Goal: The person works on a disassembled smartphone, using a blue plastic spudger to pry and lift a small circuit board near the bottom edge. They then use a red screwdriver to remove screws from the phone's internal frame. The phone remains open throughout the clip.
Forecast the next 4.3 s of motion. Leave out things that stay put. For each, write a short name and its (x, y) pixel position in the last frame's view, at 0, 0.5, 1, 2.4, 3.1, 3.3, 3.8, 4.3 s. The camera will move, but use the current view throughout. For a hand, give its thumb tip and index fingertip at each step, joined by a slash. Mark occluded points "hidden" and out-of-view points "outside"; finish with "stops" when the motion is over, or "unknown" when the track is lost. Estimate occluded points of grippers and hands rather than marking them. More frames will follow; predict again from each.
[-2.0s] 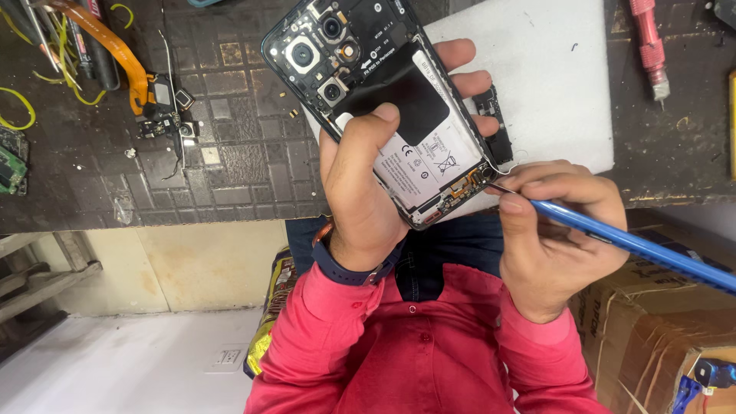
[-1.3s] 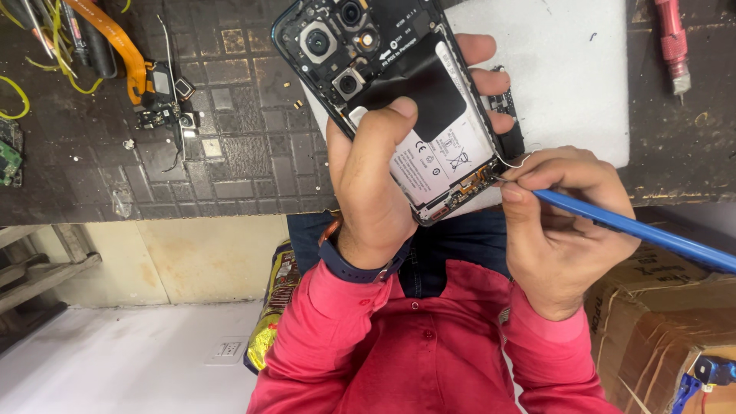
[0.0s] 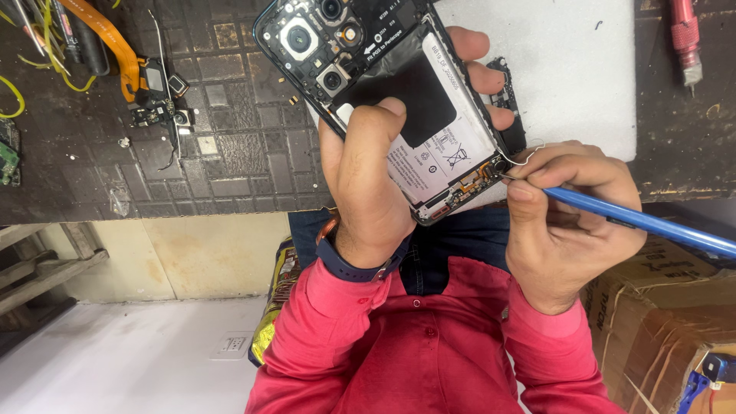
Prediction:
blue utility knife: (637, 221) (632, 222) (644, 199) (637, 200) (633, 209) (633, 208) (649, 196) (647, 198)
right hand: (510, 169)/(544, 179) (506, 167)/(536, 177) (512, 170)/(537, 177) (512, 167)/(537, 174) (512, 168)/(541, 171) (509, 163)/(538, 169) (531, 161)/(552, 170) (531, 165)/(553, 172)

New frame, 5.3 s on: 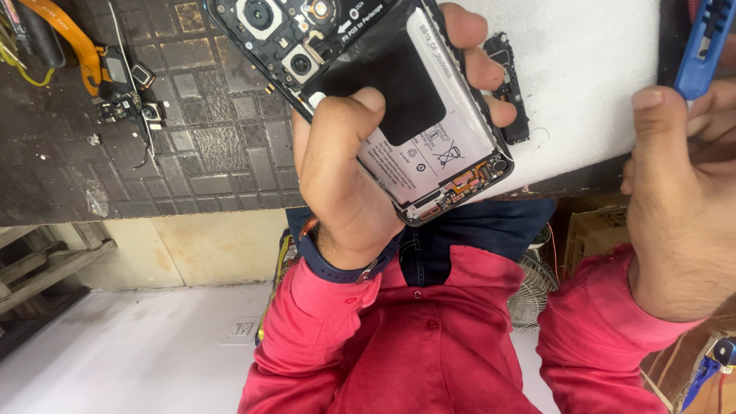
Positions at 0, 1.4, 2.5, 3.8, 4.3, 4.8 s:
opened smartphone: (362, 86) (353, 84) (344, 85) (347, 79) stops
blue utility knife: (708, 34) (682, 65) stops
small black phone speaker board: (508, 87) (530, 188) (414, 210) (413, 217) (415, 229) (443, 222)
left hand: (371, 115)/(435, 56) (354, 103)/(417, 31) (341, 99)/(405, 29) (344, 94)/(407, 25) (340, 89)/(405, 31) (346, 87)/(409, 22)
right hand: (652, 114)/(661, 124) (549, 206)/(577, 191) (432, 209)/(504, 163) (479, 204)/(512, 192) (488, 200)/(510, 196) (501, 177)/(537, 172)

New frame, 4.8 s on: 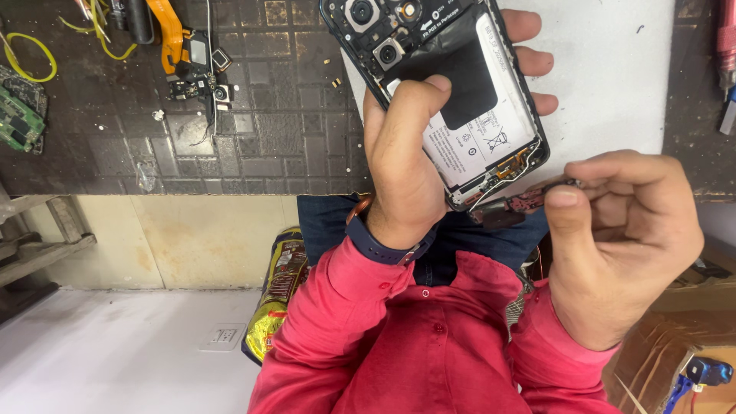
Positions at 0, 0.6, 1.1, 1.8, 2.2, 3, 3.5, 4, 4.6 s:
opened smartphone: (435, 75) (436, 76) (435, 77) (434, 79) (436, 82) (436, 83) (436, 82) (456, 136) (491, 205)
small black phone speaker board: (523, 202) (505, 189) (504, 189) (506, 205) (510, 207) (506, 207) (503, 208) (544, 373) hidden
left hand: (433, 83)/(494, 35) (435, 85)/(498, 36) (435, 86)/(497, 34) (436, 88)/(498, 18) (436, 90)/(496, 11) (436, 90)/(500, 31) (435, 90)/(498, 31) (468, 193)/(593, 172) (468, 214)/(586, 199)
right hand: (553, 177)/(583, 175) (545, 158)/(570, 164) (542, 160)/(561, 167) (555, 201)/(568, 216) (550, 207)/(564, 216) (535, 219)/(542, 224) (530, 223)/(542, 225) (612, 353)/(694, 345) (509, 234)/(580, 222)

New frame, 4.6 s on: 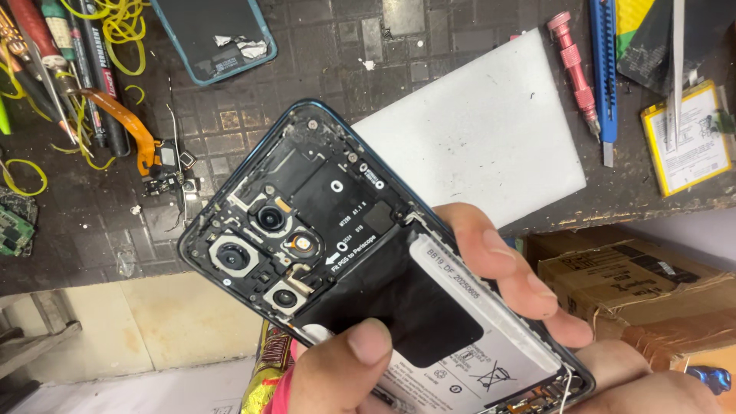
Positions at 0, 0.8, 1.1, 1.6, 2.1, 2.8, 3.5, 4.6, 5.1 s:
opened smartphone: (377, 278) (365, 266) (363, 265) (364, 265) (384, 225) (389, 214) (371, 166) (413, 155) (421, 147)
small black phone speaker board: hidden hidden (523, 407) (517, 406) (513, 365) (510, 344) (452, 257) (471, 262) (473, 244)
left hand: (346, 295)/(458, 258) (330, 303)/(445, 257) (329, 301)/(447, 252) (358, 312)/(463, 248) (387, 281)/(466, 219) (393, 257)/(454, 184) (373, 176)/(413, 131) (407, 168)/(452, 126) (418, 157)/(452, 118)
right hand: (435, 280)/(486, 263) (419, 260)/(463, 248) (418, 258)/(464, 246) (424, 269)/(476, 256) (524, 354)/(593, 353) (512, 360)/(569, 344) (467, 247)/(488, 261) (497, 260)/(527, 253) (497, 228)/(513, 222)

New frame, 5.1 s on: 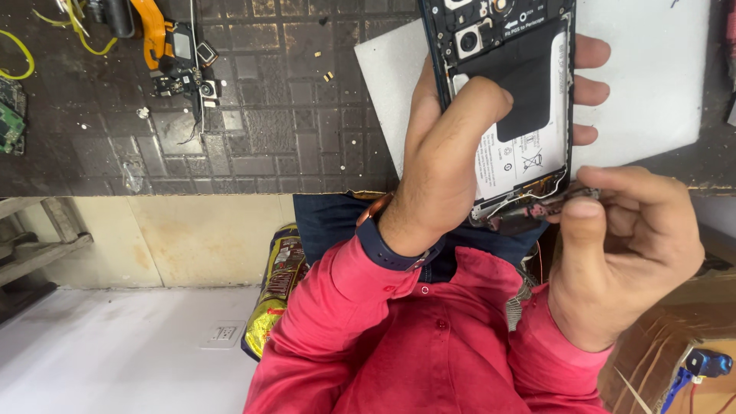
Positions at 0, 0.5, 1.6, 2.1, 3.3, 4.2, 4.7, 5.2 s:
opened smartphone: (504, 78) (506, 80) (513, 91) (516, 95) (518, 96) (522, 100) stops
small black phone speaker board: (537, 210) (530, 211) (533, 229) (537, 246) (529, 239) (533, 225) stops
left hand: (498, 90)/(554, 42) (499, 94)/(554, 38) (501, 101)/(562, 54) (498, 94)/(567, 32) (500, 93)/(567, 34) (508, 96)/(567, 35) (504, 100)/(567, 34) (507, 96)/(574, 34)
right hand: (576, 195)/(595, 190) (564, 194)/(587, 195) (565, 222)/(582, 240) (576, 232)/(592, 228) (568, 227)/(583, 220) (558, 217)/(601, 222) (562, 217)/(603, 221) (562, 212)/(605, 218)

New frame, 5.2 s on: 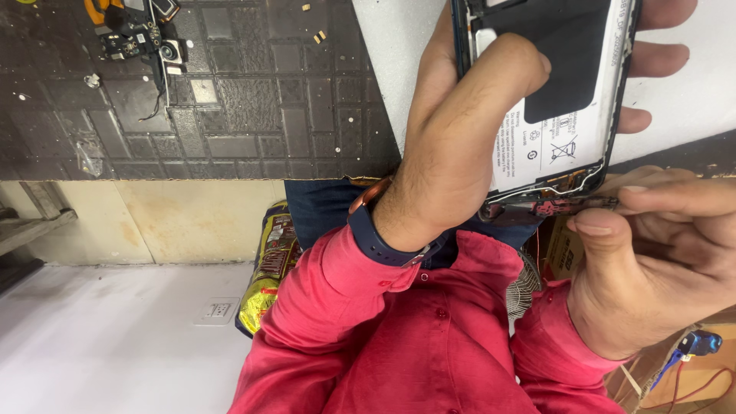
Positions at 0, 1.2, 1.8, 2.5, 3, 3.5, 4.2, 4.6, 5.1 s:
opened smartphone: (545, 60) (542, 57) (539, 57) (540, 56) (517, 54) outside (638, 150) (692, 197) (711, 194)
small black phone speaker board: (547, 209) (542, 202) (542, 200) (524, 205) (537, 213) outside hidden hidden hidden
white foam sheet: (630, 90) (630, 90) (630, 90) (630, 90) (630, 90) (529, 63) (581, 51) (610, 26) (610, 26)
left hand: (530, 52)/outside (526, 55)/outside (528, 47)/outside (525, 57)/outside (499, 92)/outside (520, 222)/(464, 133) (522, 245)/(522, 155) (651, 253)/(729, 192) (703, 220)/(731, 171)
right hand: (584, 198)/(634, 205) (574, 191)/(628, 199) (577, 190)/(625, 194) (528, 201)/(639, 178) (549, 180)/(590, 147) outside (685, 186)/outside (665, 214)/outside (670, 195)/outside

